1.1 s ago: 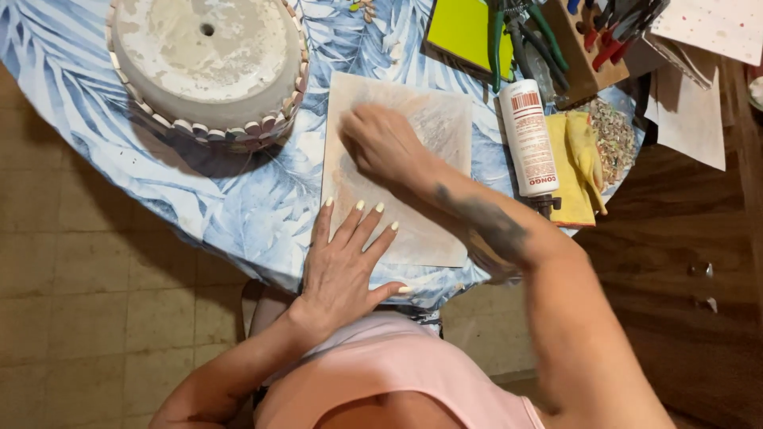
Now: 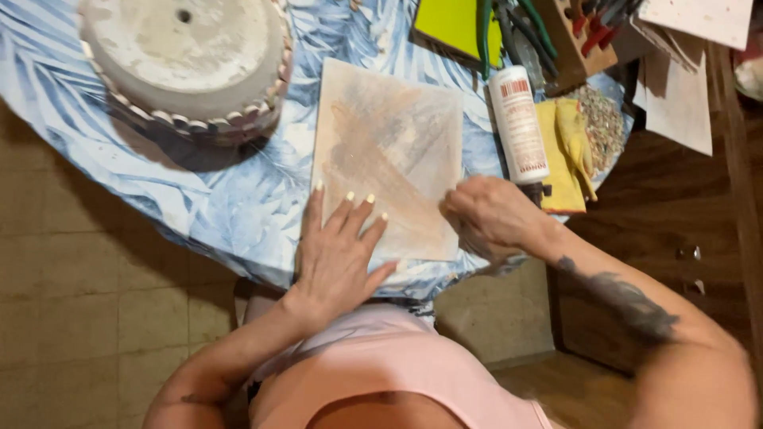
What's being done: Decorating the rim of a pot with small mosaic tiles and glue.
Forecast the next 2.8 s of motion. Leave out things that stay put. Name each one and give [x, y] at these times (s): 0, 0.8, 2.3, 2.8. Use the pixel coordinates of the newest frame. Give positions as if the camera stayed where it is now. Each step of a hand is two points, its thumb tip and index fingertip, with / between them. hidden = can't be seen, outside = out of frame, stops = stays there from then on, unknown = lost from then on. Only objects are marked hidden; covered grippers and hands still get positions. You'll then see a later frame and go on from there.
left hand: [398, 266]/[388, 217] [412, 213]/[412, 200] [396, 276]/[384, 224] [402, 217]/[415, 188]
right hand: [451, 220]/[453, 215] [422, 203]/[421, 210] [365, 171]/[372, 170] [424, 202]/[428, 212]

